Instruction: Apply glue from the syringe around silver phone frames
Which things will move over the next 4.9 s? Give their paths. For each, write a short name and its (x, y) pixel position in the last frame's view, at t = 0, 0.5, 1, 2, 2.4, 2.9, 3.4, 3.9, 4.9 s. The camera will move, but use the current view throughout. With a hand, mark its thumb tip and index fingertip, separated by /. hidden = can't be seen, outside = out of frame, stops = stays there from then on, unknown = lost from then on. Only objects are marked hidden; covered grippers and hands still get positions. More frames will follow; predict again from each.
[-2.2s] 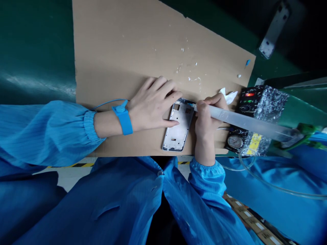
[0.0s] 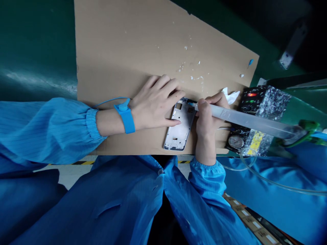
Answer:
translucent glue syringe with green cap: (244, 120) (244, 119) (243, 120) (244, 120) (245, 120) (253, 129) (251, 142) (218, 132) hidden
silver phone frame: (179, 125) (179, 125) (179, 125) (179, 125) (180, 125) (172, 39) outside stops
left hand: (176, 119)/(184, 99) (176, 119)/(184, 98) (176, 119)/(184, 99) (181, 122)/(184, 99) (182, 123)/(185, 98) (164, 29)/outside outside outside outside
right hand: (204, 98)/(202, 107) (202, 96)/(201, 106) (204, 95)/(203, 106) (204, 95)/(203, 105) (207, 95)/(205, 106) (230, 95)/(223, 108) (252, 104)/(246, 107) (223, 109)/(221, 111) unknown

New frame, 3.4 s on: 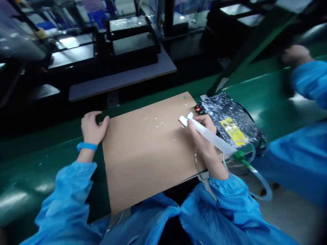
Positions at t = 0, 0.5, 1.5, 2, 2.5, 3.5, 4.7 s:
translucent glue syringe with green cap: (215, 140) (199, 145) hidden hidden hidden (210, 142) (184, 136)
silver phone frame: hidden hidden outside outside outside (150, 148) (152, 162)
left hand: (108, 117)/(104, 114) (98, 132)/(94, 131) (98, 133)/(96, 129) (99, 133)/(96, 129) (75, 131)/(64, 128) (146, 147)/(144, 131) (158, 149)/(156, 144)
right hand: (189, 121)/(193, 122) (187, 129)/(188, 131) unknown

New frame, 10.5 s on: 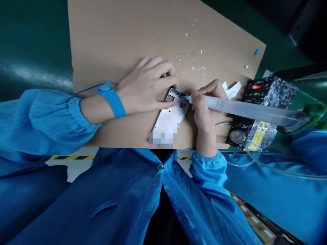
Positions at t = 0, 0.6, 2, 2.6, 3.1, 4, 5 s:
translucent glue syringe with green cap: (247, 110) (246, 110) (244, 110) (246, 110) (259, 120) (244, 121) (242, 131)
silver phone frame: (170, 116) (170, 116) (170, 116) (170, 116) (169, 88) hidden hidden
left hand: (172, 103)/(172, 89) (171, 103)/(171, 88) (172, 103)/(173, 89) (172, 103)/(175, 90) (168, 69)/(167, 44) (128, 1)/outside unknown
right hand: (192, 89)/(197, 98) (192, 89)/(197, 98) (194, 87)/(196, 96) (195, 88)/(196, 94) (229, 83)/(219, 94) (236, 88)/(224, 97) (248, 101)/(242, 103)

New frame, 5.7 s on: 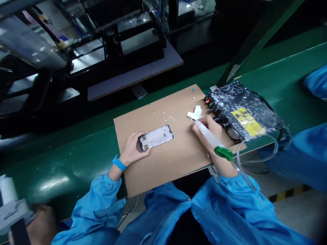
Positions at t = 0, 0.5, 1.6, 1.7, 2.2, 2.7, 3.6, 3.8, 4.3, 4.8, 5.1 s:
translucent glue syringe with green cap: (208, 135) (215, 139) (187, 135) (187, 135) (187, 135) (187, 134) stops
silver phone frame: (156, 138) (163, 140) (166, 155) stops
left hand: (147, 148)/(146, 133) (160, 141)/(151, 127) (166, 148)/(162, 133) stops
right hand: (195, 124)/(198, 124) (185, 129)/(190, 130) (160, 138)/(169, 138) (160, 138)/(169, 138) (161, 138)/(170, 138) (162, 138)/(170, 138) (161, 136)/(171, 136) stops

